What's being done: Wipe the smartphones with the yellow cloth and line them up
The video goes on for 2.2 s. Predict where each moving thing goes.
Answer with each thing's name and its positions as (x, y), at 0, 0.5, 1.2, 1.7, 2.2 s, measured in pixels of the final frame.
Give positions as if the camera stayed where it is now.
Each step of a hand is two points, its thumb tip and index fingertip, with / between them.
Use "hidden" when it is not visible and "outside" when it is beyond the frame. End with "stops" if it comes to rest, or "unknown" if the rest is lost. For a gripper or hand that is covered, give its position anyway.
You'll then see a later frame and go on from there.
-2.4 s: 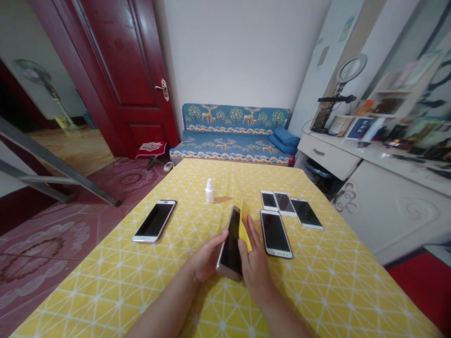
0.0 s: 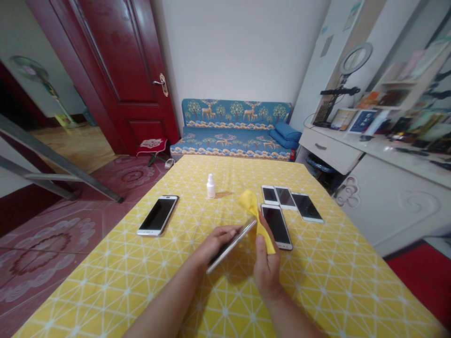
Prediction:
gold smartphone: (231, 245) (227, 237) (222, 221) (218, 228) (196, 206)
yellow cloth: (256, 218) (251, 226) (206, 242) (230, 225) (217, 239)
left hand: (238, 231)/(244, 233) (228, 221)/(245, 233) (218, 234)/(225, 228) (214, 216)/(227, 213) (181, 202)/(197, 192)
right hand: (260, 236)/(261, 215) (248, 232)/(250, 212) (215, 273)/(196, 251) (237, 243)/(231, 222) (220, 254)/(218, 235)

